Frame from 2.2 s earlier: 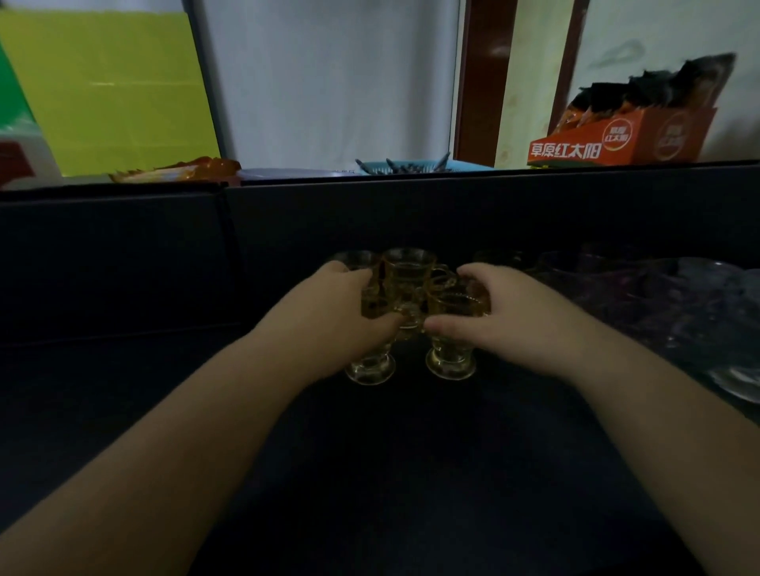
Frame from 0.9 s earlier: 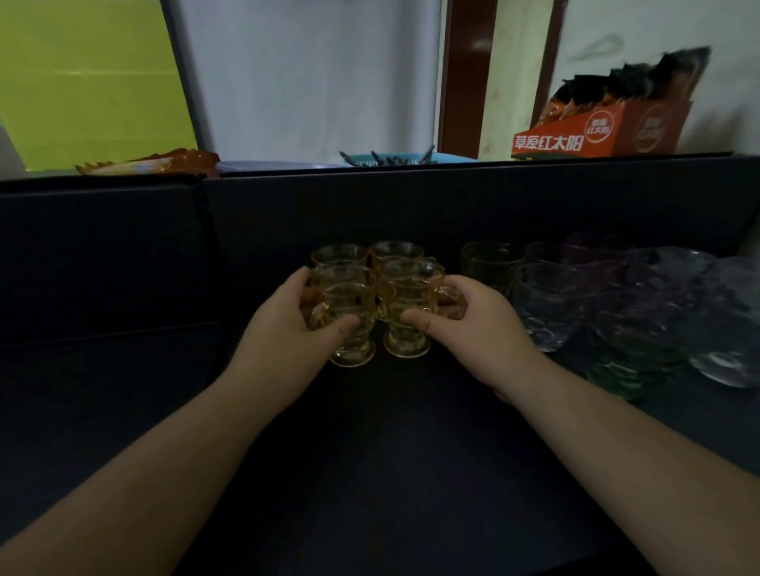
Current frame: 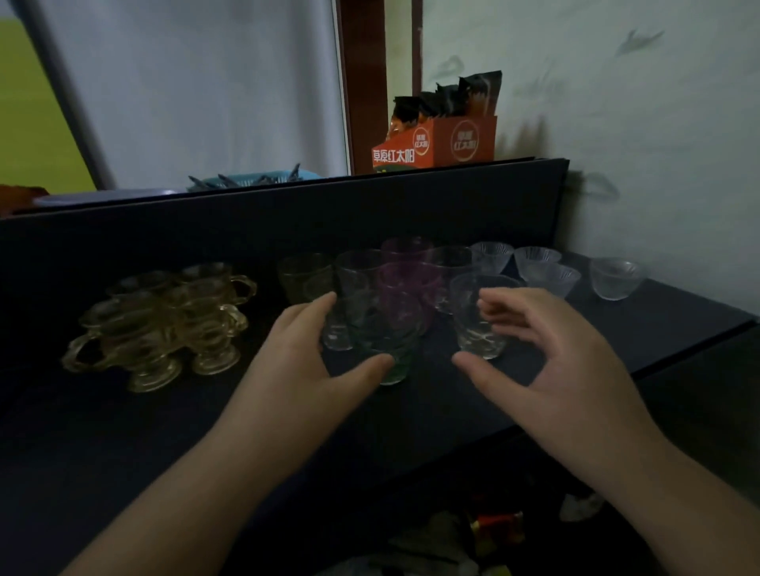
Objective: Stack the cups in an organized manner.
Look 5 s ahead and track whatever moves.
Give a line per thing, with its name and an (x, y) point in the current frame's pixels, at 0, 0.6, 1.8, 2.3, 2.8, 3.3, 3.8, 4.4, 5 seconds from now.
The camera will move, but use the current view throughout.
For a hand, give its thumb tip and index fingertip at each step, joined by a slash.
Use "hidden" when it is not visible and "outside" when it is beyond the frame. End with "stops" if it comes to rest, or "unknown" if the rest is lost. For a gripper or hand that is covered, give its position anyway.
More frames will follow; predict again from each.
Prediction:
green tumbler: (386, 338) (386, 333) (410, 276) (404, 281) stops
clear tumbler: (483, 316) (479, 315) (456, 243) (455, 266) (458, 270) stops
yellow tumbler: (305, 278) (305, 278) (305, 278) (305, 278) (305, 278) (305, 278) (309, 282) (308, 238) (405, 168)
clear tumbler: (332, 311) (332, 311) (332, 311) (337, 310) (341, 309) (331, 315) (319, 306) (326, 294) (319, 205)
left hand: (394, 366)/(337, 279) (435, 344)/(345, 289) (444, 274)/(379, 239) (442, 292)/(362, 234) (378, 312)/(294, 262) (361, 306)/(287, 268) (349, 305)/(273, 262) (360, 298)/(288, 251) (346, 190)/(286, 171)
right hand: (456, 364)/(470, 295) (490, 328)/(497, 257) (450, 238)/(466, 205) (446, 267)/(462, 223) (452, 281)/(465, 226) (416, 203)/(416, 174) (295, 282)/(311, 262) (284, 229)/(302, 215) (389, 149)/(402, 130)

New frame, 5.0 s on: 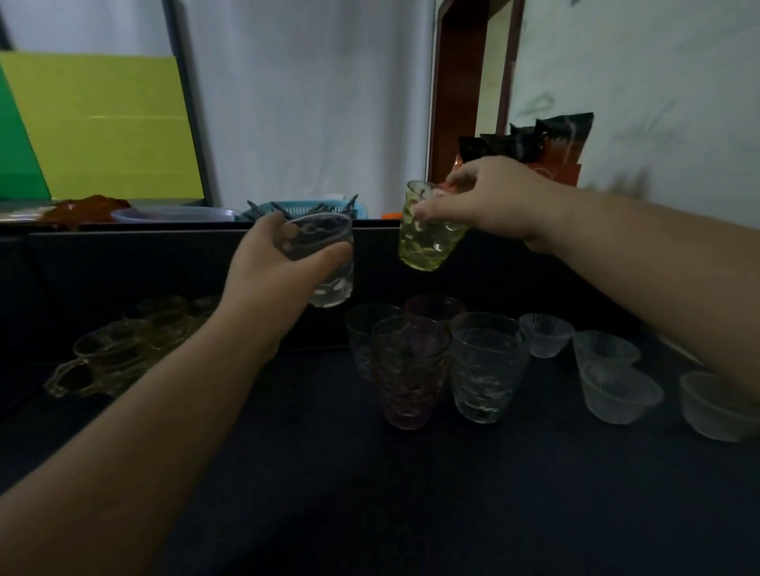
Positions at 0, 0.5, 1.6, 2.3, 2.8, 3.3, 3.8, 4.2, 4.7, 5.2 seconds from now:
green tumbler: (410, 359) (410, 359) (410, 359) (408, 359) (392, 269) (435, 270) (437, 284) (433, 282) stops
clear tumbler: (487, 359) (487, 359) (487, 359) (488, 357) (504, 344) (518, 336) (521, 333) (425, 238) (341, 277) (319, 291)
clear tumbler: (483, 387) (483, 387) (483, 387) (484, 387) (495, 374) (509, 367) (511, 365) (419, 272) (344, 305) (320, 315)
purple tumbler: (408, 391) (408, 391) (408, 391) (411, 393) (405, 308) (436, 300) (438, 309) (432, 303) (425, 296) (425, 296)
yellow tumbler: (430, 228) (441, 292) (433, 316) stops
clear tumbler: (323, 259) (369, 303) (351, 319) (357, 336) (357, 336) (357, 336) (357, 336) (357, 336) (357, 336) (325, 338)
clear tumbler: (370, 340) (370, 340) (354, 350) (357, 358) (357, 358) (357, 358) (357, 358) (357, 358) (357, 358) (326, 357)
left hand: (350, 248)/(299, 217) (389, 309)/(348, 259) (356, 298)/(319, 266) (445, 384)/(412, 332) (436, 275)/(392, 242) (470, 269)/(413, 226) (460, 294)/(406, 240) (345, 356)/(293, 273) (353, 377)/(289, 296) (339, 380)/(280, 302)
right hand: (412, 205)/(443, 180) (420, 285)/(443, 244) (450, 287)/(466, 259) (458, 377)/(498, 309) (472, 361)/(513, 308) (490, 351)/(529, 293) (493, 350)/(526, 294) (409, 233)/(430, 212) (303, 283)/(360, 227) (280, 300)/(328, 264)

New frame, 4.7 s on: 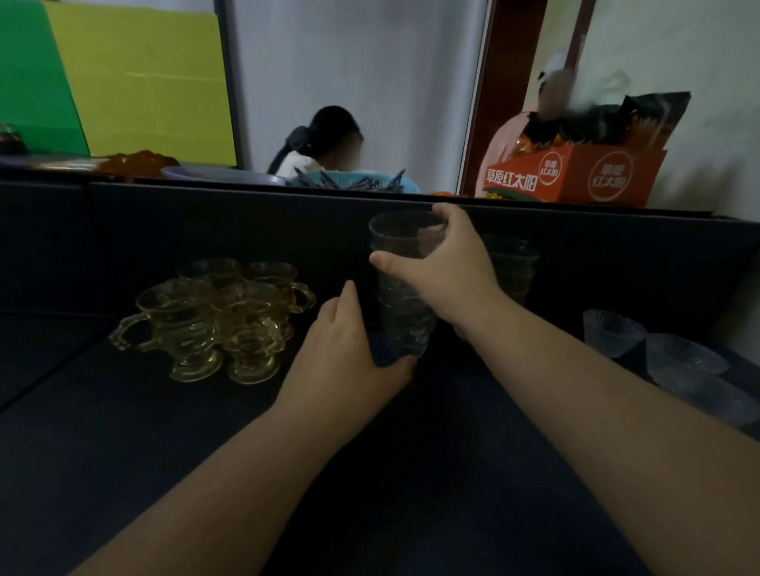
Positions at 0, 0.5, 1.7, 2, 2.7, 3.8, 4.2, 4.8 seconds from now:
green tumbler: (508, 261) (508, 261) (464, 268) stops
clear tumbler: (406, 253) (379, 266) (369, 265) stops
clear tumbler: (406, 283) (377, 291) (369, 286) stops
purple tumbler: (506, 280) (506, 280) (461, 291) (457, 286) stops
purple tumbler: (495, 325) (495, 325) (454, 327) (452, 321) stops
yellow tumbler: (498, 303) (498, 303) (457, 309) stops
clear tumbler: (406, 311) (377, 315) (368, 305) stops
clear tumbler: (406, 334) (376, 335) (368, 325) stops
small ribbed clear bowl: (613, 333) (613, 333) (613, 333) (613, 333) (613, 333) (613, 333) (610, 338) (540, 329)
small ribbed clear bowl: (685, 357) (685, 357) (685, 357) (685, 357) (685, 357) (644, 353) (671, 364) (648, 355)
small ribbed clear bowl: (720, 400) (720, 400) (720, 400) (720, 400) (721, 411) (616, 298) (605, 329) (537, 319)
small ribbed clear bowl: outside outside outside outside outside (652, 339) (683, 353) (657, 344)
left hand: (419, 359)/(354, 268) (402, 361)/(341, 274) (378, 313)/(357, 289) (419, 365)/(362, 283) outside (647, 311)/(663, 282) (636, 342)/(641, 311) (555, 339)/(558, 292)
right hand: (372, 256)/(430, 201) (344, 272)/(389, 238) (459, 328)/(482, 300) (484, 361)/(500, 319) outside (664, 349)/(663, 323) (669, 368)/(668, 320) (644, 369)/(635, 315)

